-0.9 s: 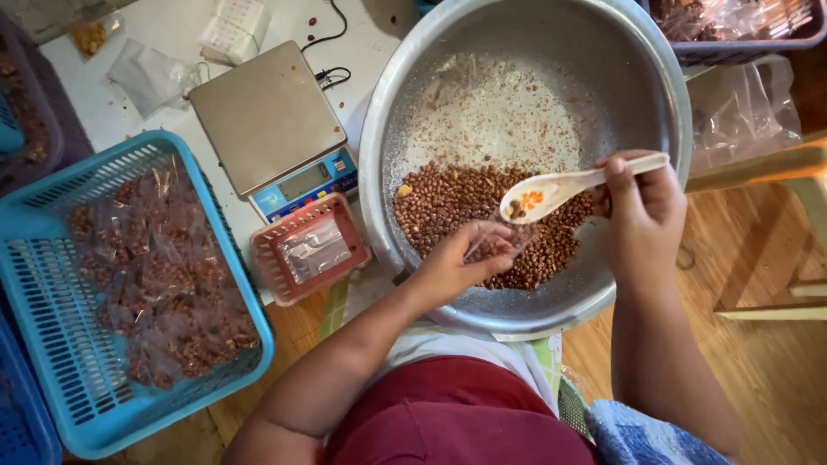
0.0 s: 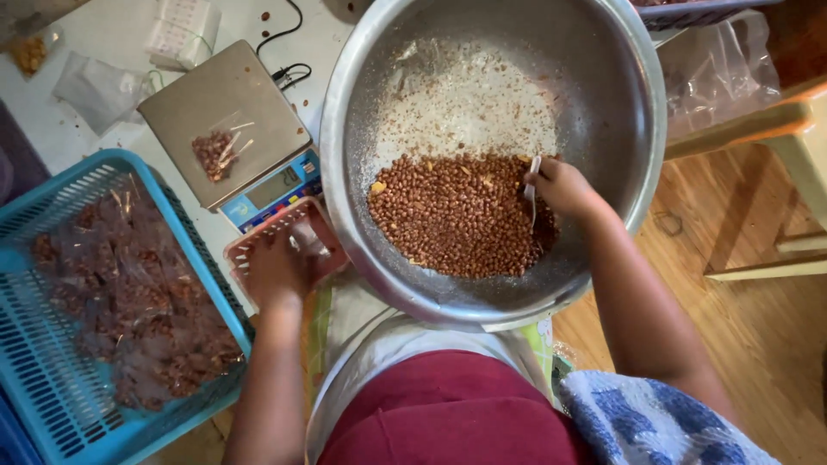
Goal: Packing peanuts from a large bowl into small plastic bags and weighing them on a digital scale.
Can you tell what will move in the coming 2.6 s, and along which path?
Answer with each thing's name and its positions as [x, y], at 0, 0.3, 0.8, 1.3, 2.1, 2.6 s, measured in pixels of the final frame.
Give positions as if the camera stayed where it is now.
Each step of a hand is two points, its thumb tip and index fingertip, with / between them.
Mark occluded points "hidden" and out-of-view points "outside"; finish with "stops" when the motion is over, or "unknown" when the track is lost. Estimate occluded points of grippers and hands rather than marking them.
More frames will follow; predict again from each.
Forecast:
white plastic spoon: [532, 187] [537, 187] [539, 186] [515, 190] [565, 202] [558, 182]
small clear plastic bag: [222, 150] [222, 150] [222, 150] [222, 150] [222, 162] [88, 294]
small clear plastic bag: hidden [260, 220] [340, 204] [466, 222] [192, 120] [192, 120]
left hand: [303, 246]/[298, 229] [251, 221]/[266, 209] [354, 211]/[371, 217] [475, 252]/[470, 213] [259, 157]/[232, 146] [129, 292]/[103, 282]
right hand: [528, 180]/[536, 182] [543, 169]/[542, 173] [561, 160]/[555, 167] [545, 194]/[534, 192] [592, 191]/[592, 196] [591, 166]/[582, 169]

